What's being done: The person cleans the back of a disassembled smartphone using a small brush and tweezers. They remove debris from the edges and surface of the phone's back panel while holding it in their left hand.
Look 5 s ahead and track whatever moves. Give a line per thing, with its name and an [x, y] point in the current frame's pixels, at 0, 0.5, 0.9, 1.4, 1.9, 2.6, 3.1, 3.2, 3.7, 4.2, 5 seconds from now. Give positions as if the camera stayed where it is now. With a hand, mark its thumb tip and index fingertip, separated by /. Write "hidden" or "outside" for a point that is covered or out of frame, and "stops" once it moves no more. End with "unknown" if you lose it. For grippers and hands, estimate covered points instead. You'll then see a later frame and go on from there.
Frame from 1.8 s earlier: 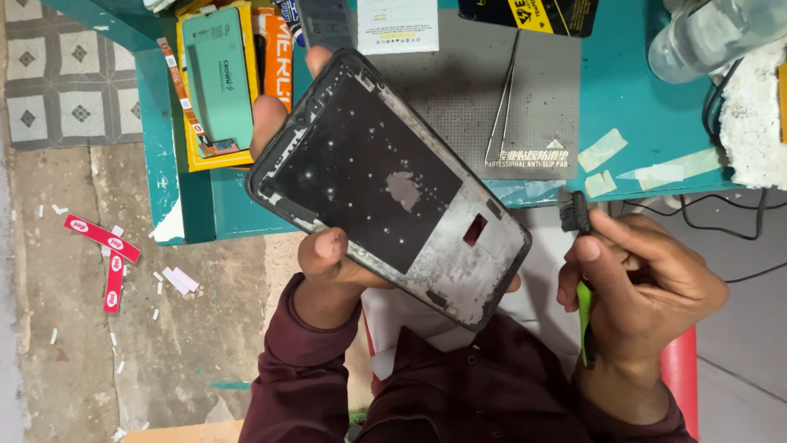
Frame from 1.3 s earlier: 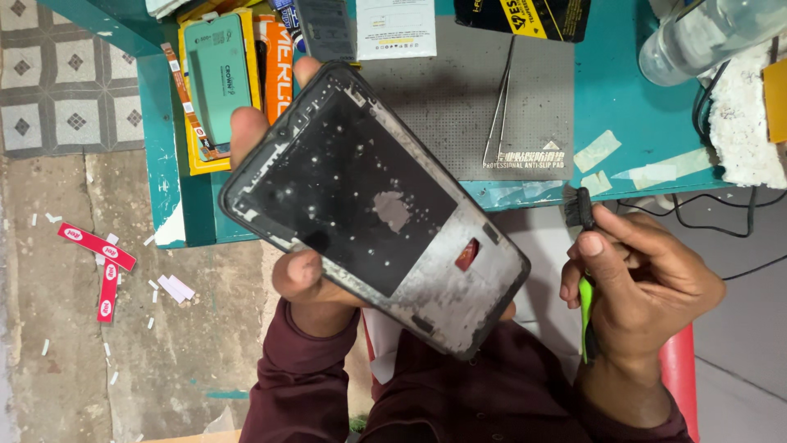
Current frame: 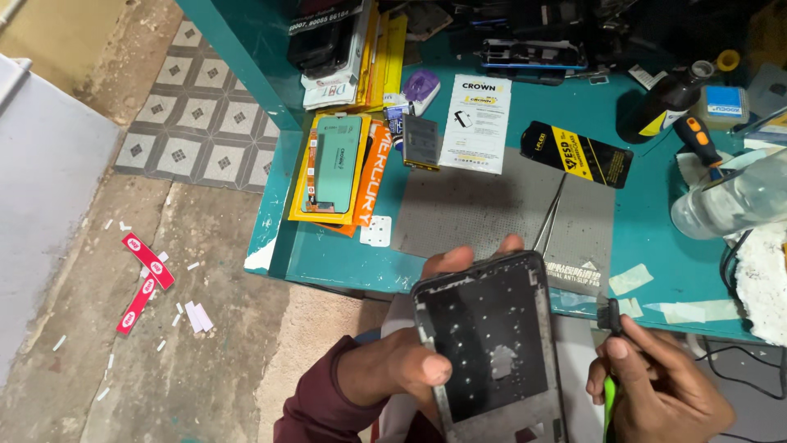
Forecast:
disassembled black smartphone body: [494, 369] [506, 371] [510, 373] [497, 363] [491, 365] [531, 352] [532, 355] [532, 355] [522, 350] [525, 346] [516, 351]
black and green toothbrush: [610, 381] [704, 283] [649, 274] [714, 283] [740, 269] [655, 313] [637, 313] [639, 307] [647, 273] [649, 273] [710, 306]
left hand: [442, 358]/[476, 238] [528, 431]/[473, 334] [530, 438]/[476, 324] [499, 412]/[478, 297] [496, 416]/[487, 275] [517, 433]/[518, 280] [511, 439]/[523, 286] outside/[522, 282] outside/[516, 269] [483, 426]/[513, 266] outside/[511, 280]
right hand: [615, 340]/[619, 326] [684, 289]/[639, 266] [634, 283]/[592, 259] [643, 272]/[611, 246] [684, 253]/[674, 236] [648, 266]/[676, 232] [625, 278]/[656, 261] [612, 280]/[635, 264] [611, 271]/[598, 253] [609, 266]/[591, 247] [674, 308]/[662, 284]

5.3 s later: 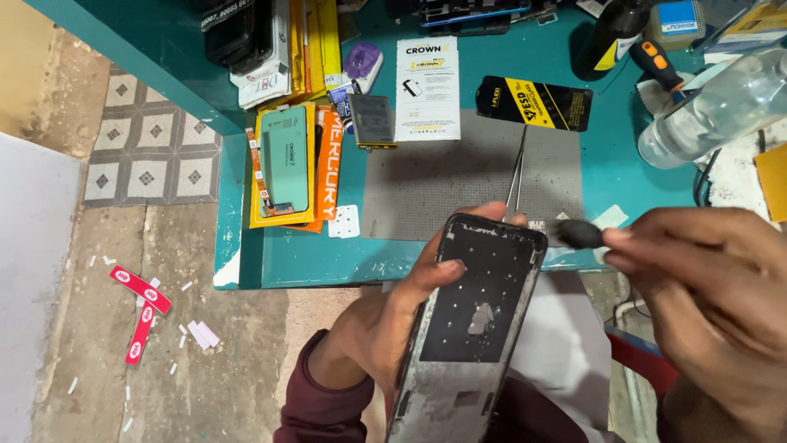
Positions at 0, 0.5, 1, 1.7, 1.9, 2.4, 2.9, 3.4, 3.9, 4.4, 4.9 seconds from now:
disassembled black smartphone body: [466, 335] [490, 349] [499, 349] [501, 352] [499, 347] [506, 288] [502, 286] [504, 283] stops
black and green toothbrush: [670, 249] [586, 271] [592, 274] [582, 276] [580, 272] [622, 280] [596, 268] [589, 267] [573, 259] stops
left hand: [402, 442]/[446, 271] outside/[488, 302] [405, 441]/[495, 319] [408, 439]/[500, 326] [418, 433]/[497, 315] [503, 303]/[505, 254] [516, 265]/[514, 252] [520, 264]/[510, 252] [511, 255]/[511, 244] [499, 247]/[512, 225] [502, 247]/[511, 230]
right hand: [623, 260]/[624, 228] [559, 275]/[532, 252] [560, 276]/[538, 259] [564, 275]/[539, 261] [560, 269]/[535, 256] [543, 272]/[554, 262] [556, 271]/[546, 261] [556, 269]/[547, 263] [555, 259]/[536, 261] [557, 258]/[536, 252] [553, 251]/[537, 256]

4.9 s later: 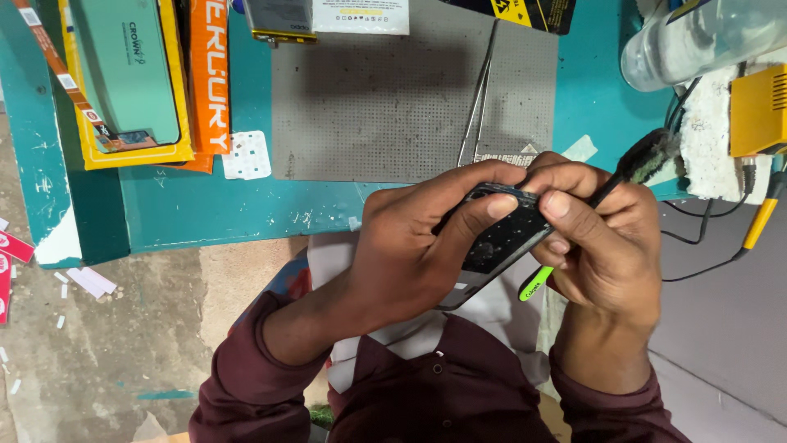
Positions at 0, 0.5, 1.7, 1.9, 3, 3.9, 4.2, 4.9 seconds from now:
disassembled black smartphone body: [494, 241] [513, 226] [502, 232] [500, 233] [492, 235] [504, 226] [505, 222] [488, 247]
black and green toothbrush: [590, 212] [598, 215] [599, 204] [594, 201] [576, 212] [596, 203] [618, 213] [614, 196]
left hand: [504, 208]/[514, 173] [515, 209]/[510, 179] [504, 197]/[507, 172] [501, 199]/[505, 169] [490, 203]/[494, 177] [516, 195]/[519, 159] [515, 199]/[526, 173] [492, 197]/[504, 173]
right hand: [559, 196]/[533, 199] [523, 207]/[538, 195] [560, 199]/[537, 188] [547, 191]/[530, 190] [515, 195]/[515, 178] [525, 177]/[535, 157] [547, 191]/[552, 169] [546, 189]/[545, 165]

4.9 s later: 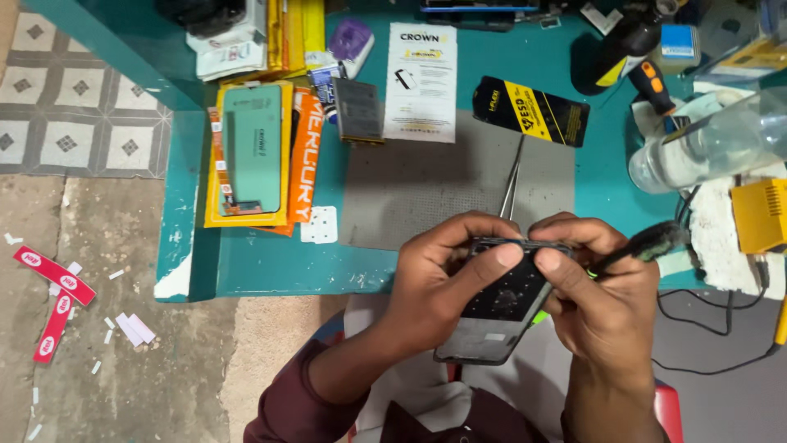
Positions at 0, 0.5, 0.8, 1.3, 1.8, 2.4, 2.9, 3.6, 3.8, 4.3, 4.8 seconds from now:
disassembled black smartphone body: [504, 299] [499, 295] [505, 279] [499, 275] [498, 276] [503, 277] [507, 281] [506, 265] stops
black and green toothbrush: [603, 265] [587, 262] [599, 285] [599, 292] [595, 299] [595, 295] [597, 288] [584, 270] [580, 267] stops
left hand: [506, 256]/[516, 242] [509, 259]/[506, 240] [509, 263]/[503, 248] [516, 266]/[506, 249] [515, 273]/[504, 254] [521, 274]/[509, 255] [514, 263]/[513, 247] [515, 257]/[511, 239] stops
right hand: [550, 257]/[548, 239] [538, 254]/[536, 238] [528, 265]/[540, 255] [529, 266]/[547, 248] [525, 273]/[542, 255] [530, 268]/[545, 256] [537, 262]/[546, 254] [527, 254]/[538, 243] [525, 256]/[538, 244] stops

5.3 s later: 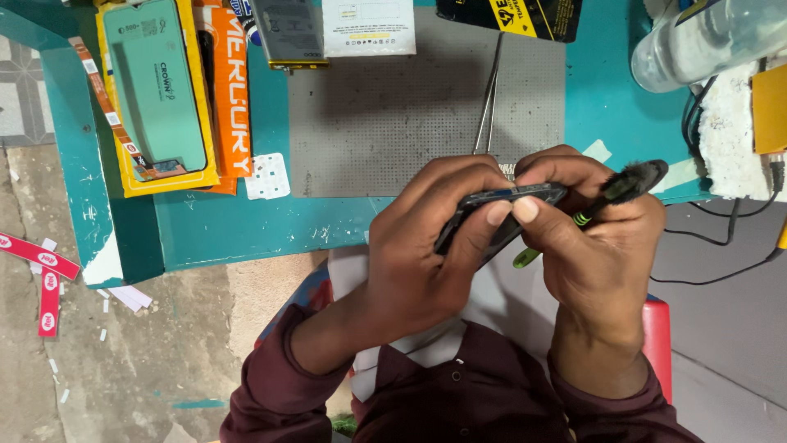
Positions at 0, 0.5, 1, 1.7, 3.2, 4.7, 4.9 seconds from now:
disassembled black smartphone body: [497, 224] [491, 235] [485, 245] [476, 243] [496, 230] [464, 233] [465, 225]
black and green toothbrush: [587, 214] [591, 197] [592, 191] [583, 190] [594, 209] [583, 203] [594, 196]
left hand: [502, 207]/[497, 186] [486, 185]/[494, 174] [479, 190]/[498, 168] [488, 188]/[495, 162] [490, 216]/[498, 183] [474, 197]/[480, 160] [469, 193]/[477, 156]
right hand: [521, 203]/[530, 189] [522, 185]/[525, 162] [539, 180]/[528, 166] [530, 174]/[523, 156] [529, 220]/[534, 187] [496, 198]/[528, 165] [521, 188]/[546, 159]

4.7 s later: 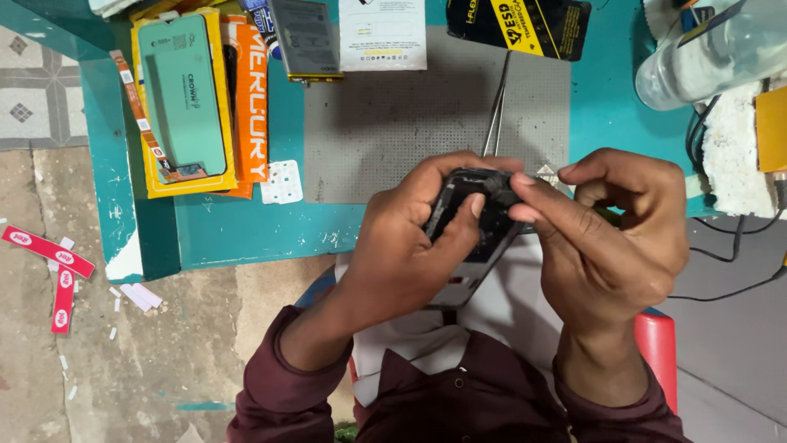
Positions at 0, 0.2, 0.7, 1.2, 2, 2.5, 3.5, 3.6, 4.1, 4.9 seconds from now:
disassembled black smartphone body: [471, 236] [473, 230] [464, 220] [490, 235] [500, 260] [498, 259] [504, 235] [503, 235] [501, 238] [501, 226]
black and green toothbrush: [584, 209] [596, 204] [592, 187] [610, 227] [613, 260] [608, 259] [578, 215] [575, 213] [569, 210] [559, 207]
left hand: [481, 202]/[487, 168] [477, 200]/[485, 166] [469, 193]/[477, 158] [478, 209]/[503, 170] [502, 241]/[511, 210] [500, 235]/[503, 210] [504, 229]/[496, 197] [503, 225]/[497, 197] [499, 222]/[494, 192] [499, 217]/[486, 183]
right hand: [502, 204]/[532, 173] [527, 195]/[550, 168] [524, 182]/[548, 157] [540, 231]/[575, 168] [546, 237]/[552, 222] [538, 241]/[545, 223] [524, 218]/[533, 211] [523, 218]/[533, 209] [521, 213]/[528, 206] [520, 209]/[525, 193]

